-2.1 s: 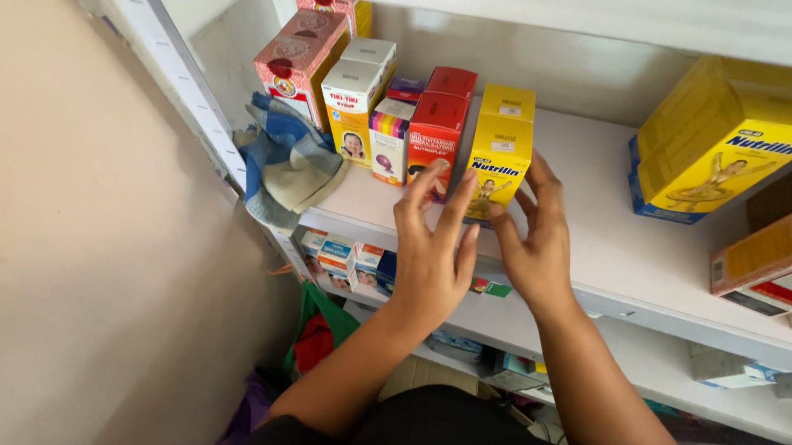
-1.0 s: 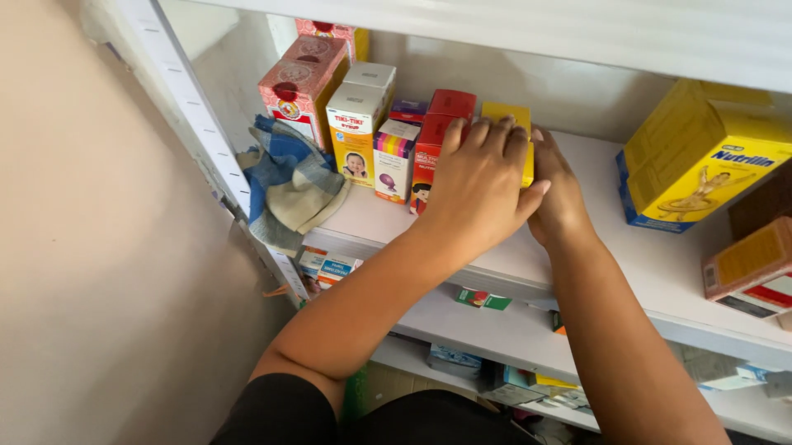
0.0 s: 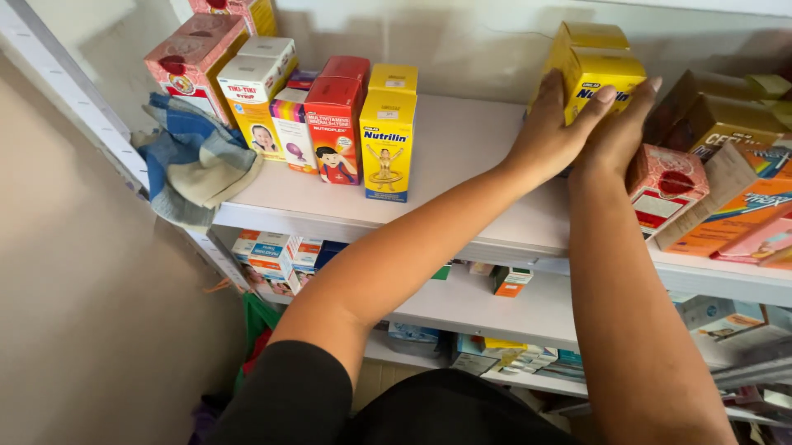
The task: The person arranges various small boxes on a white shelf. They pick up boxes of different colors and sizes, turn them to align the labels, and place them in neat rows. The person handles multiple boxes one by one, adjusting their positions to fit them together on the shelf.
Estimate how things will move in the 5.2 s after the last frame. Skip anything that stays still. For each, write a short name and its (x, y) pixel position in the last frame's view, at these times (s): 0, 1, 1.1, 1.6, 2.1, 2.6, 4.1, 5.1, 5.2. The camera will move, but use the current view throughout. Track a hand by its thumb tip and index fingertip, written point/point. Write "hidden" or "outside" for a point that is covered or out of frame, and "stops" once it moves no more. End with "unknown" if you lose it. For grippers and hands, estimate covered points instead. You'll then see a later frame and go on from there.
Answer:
small yellow Nutrilin box: (392, 82) (392, 82) (392, 82) (392, 82) (398, 69) (403, 57) (422, 63) stops
large yellow Nutrilin box: (599, 94) (567, 93) (568, 90) (568, 62) (502, 90) (477, 80) (447, 26) (453, 59) (452, 52)
large yellow Nutrilin box: (584, 42) (565, 29) (567, 23) (562, 25) (557, 26) (557, 26) (514, 62) outside outside
left hand: (610, 93)/(574, 69) (562, 54)/(524, 52) (561, 46)/(521, 48) (575, 76)/outside (482, 69)/(445, 66) (452, 33)/(428, 37) (453, 39)/outside (466, 38)/outside (466, 38)/outside
right hand: (658, 84)/(621, 70) (577, 99)/(563, 87) (570, 106)/(560, 85) (527, 115)/(561, 70) (495, 110)/(560, 20) (474, 84)/(516, 5) (524, 44)/outside (467, 5)/outside outside

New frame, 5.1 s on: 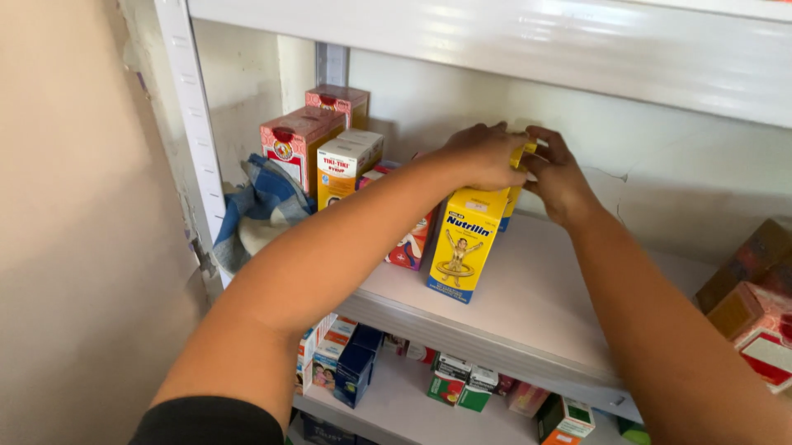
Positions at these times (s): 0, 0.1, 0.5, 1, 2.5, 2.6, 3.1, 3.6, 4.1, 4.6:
large yellow Nutrilin box: (510, 198) (509, 192) (506, 171) (512, 167) (492, 190) stops
large yellow Nutrilin box: (522, 153) (518, 153) (519, 144) (520, 132) (497, 175) stops
pink patterned box with red seal: (755, 334) (755, 334) (755, 334) (755, 334) (755, 334) (755, 334) (771, 368) (587, 323) (535, 293) (527, 302)
left hand: (524, 184)/(529, 139) (525, 184)/(521, 143) (535, 139)/(510, 157) (526, 138)/(501, 144) (737, 423)/(710, 319) (752, 420)/(709, 312) (736, 404)/(716, 315) (561, 359)/(553, 280) (502, 355)/(513, 312) (480, 351)/(486, 303)
right hand: (525, 160)/(529, 132) (528, 151)/(524, 128) (537, 137)/(503, 134) (539, 149)/(502, 144) outside outside outside (576, 369)/(630, 301) (526, 336)/(563, 278) (520, 339)/(552, 290)

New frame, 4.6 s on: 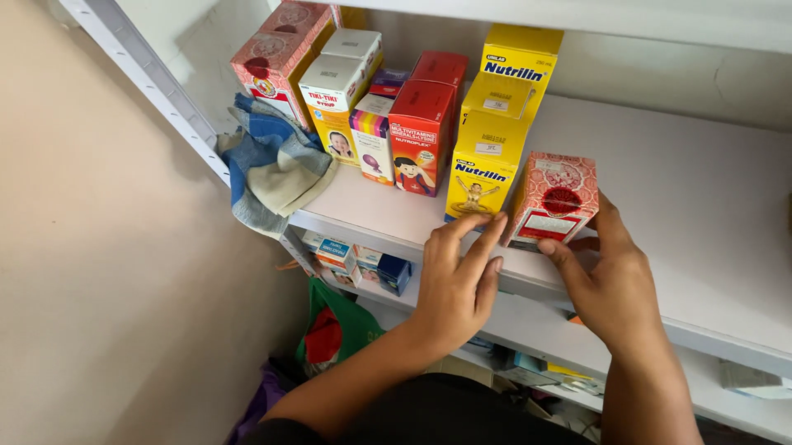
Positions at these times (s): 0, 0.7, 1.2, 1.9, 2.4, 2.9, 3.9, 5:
orange Max box: outside outside outside outside outside outside (676, 223) (639, 199)
left hand: (497, 262)/(502, 216) (514, 276)/(523, 224) (519, 286)/(524, 229) (593, 346)/(625, 295) outside outside (625, 291)/(635, 252) (655, 310)/(671, 256)
right hand: (542, 243)/(582, 187) (540, 241)/(587, 187) (534, 244)/(592, 185) (719, 304)/(781, 294) outside outside (660, 276)/(702, 216) (630, 263)/(668, 200)

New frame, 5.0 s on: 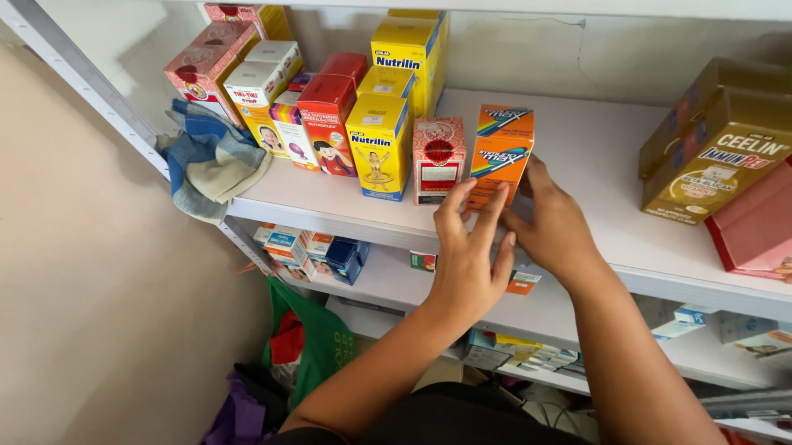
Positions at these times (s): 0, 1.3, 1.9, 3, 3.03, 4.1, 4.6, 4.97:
gold Ceelin box: (718, 158) (718, 158) (718, 158) (680, 153) (675, 152) (629, 171) (621, 162) (624, 156)
gold Ceelin box: (693, 105) (693, 105) (693, 105) (700, 87) (695, 87) (644, 101) stops
left hand: (509, 238)/(503, 187) (496, 240)/(484, 195) (661, 218)/(643, 130) (720, 164)/(662, 59) (714, 166)/(656, 59) (599, 198)/(588, 129) (583, 184)/(583, 128) (586, 238)/(618, 200)
right hand: (501, 210)/(522, 154) (492, 213)/(518, 165) (668, 210)/(759, 192) (640, 218)/(742, 168) (638, 217)/(739, 167) (619, 207)/(631, 153) (598, 199)/(607, 153) (624, 190)/(676, 126)

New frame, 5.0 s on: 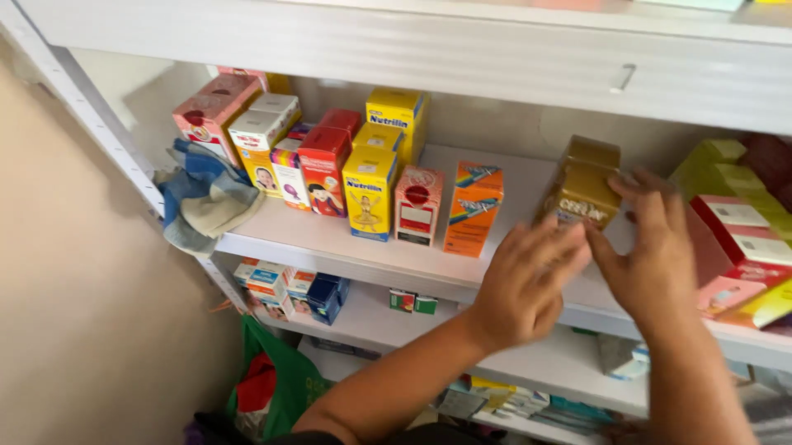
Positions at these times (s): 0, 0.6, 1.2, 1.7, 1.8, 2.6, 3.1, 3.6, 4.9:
orange Max box: (474, 208) (489, 182) (494, 180) (492, 180) (493, 180) (487, 212) stops
gold Ceelin box: (582, 204) (522, 197) (480, 143) (480, 144) (481, 138) (478, 150) (476, 136) (472, 128) (463, 132)
gold Ceelin box: (589, 156) (553, 196) (553, 196) (553, 196) (553, 196) (575, 183) (523, 149) (475, 106) (468, 111)
left hand: (553, 276)/(577, 242) (496, 213)/(490, 179) (505, 207)/(496, 184) (503, 204)/(495, 182) (505, 203)/(496, 182) (554, 191)/(574, 145) (506, 179)/(492, 130) (498, 189)/(488, 135) (497, 185)/(486, 140)
right hand: (583, 233)/(621, 180) (539, 200)/(555, 141) (497, 146)/(501, 116) (501, 151)/(492, 116) (501, 148)/(495, 111) (581, 170)/(594, 141) (537, 147)/(535, 109) (487, 116)/(481, 97) (499, 106)/(482, 103)

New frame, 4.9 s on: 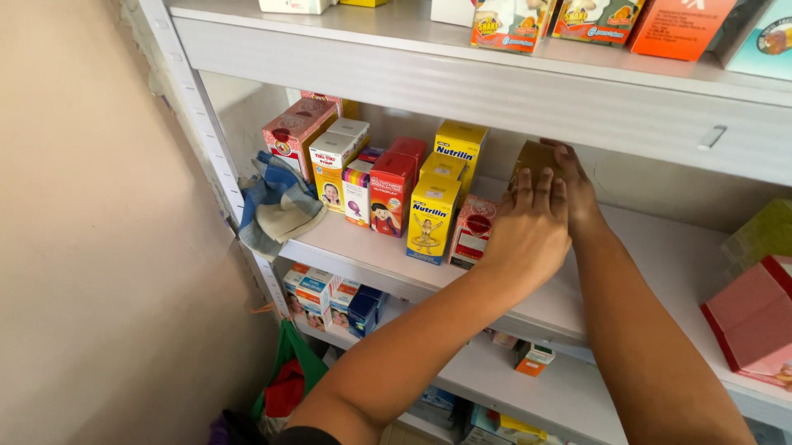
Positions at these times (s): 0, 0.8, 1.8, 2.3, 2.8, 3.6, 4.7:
gold Ceelin box: (526, 171) (537, 165) (539, 182) stops
pink and red Ferlin box: (762, 328) (762, 328) outside outside outside (697, 304) (697, 326)
pink and red Ferlin box: (747, 294) (747, 294) outside outside outside (709, 260) (690, 263)
left hand: (560, 226)/(554, 181) (564, 221)/(559, 172) outside/(773, 237) outside outside/(766, 232) (680, 331)/(666, 253) (659, 310)/(664, 290)
right hand: (564, 149)/(544, 145) (578, 152)/(548, 160) outside outside outside (667, 346)/(694, 305) (701, 324)/(720, 307)

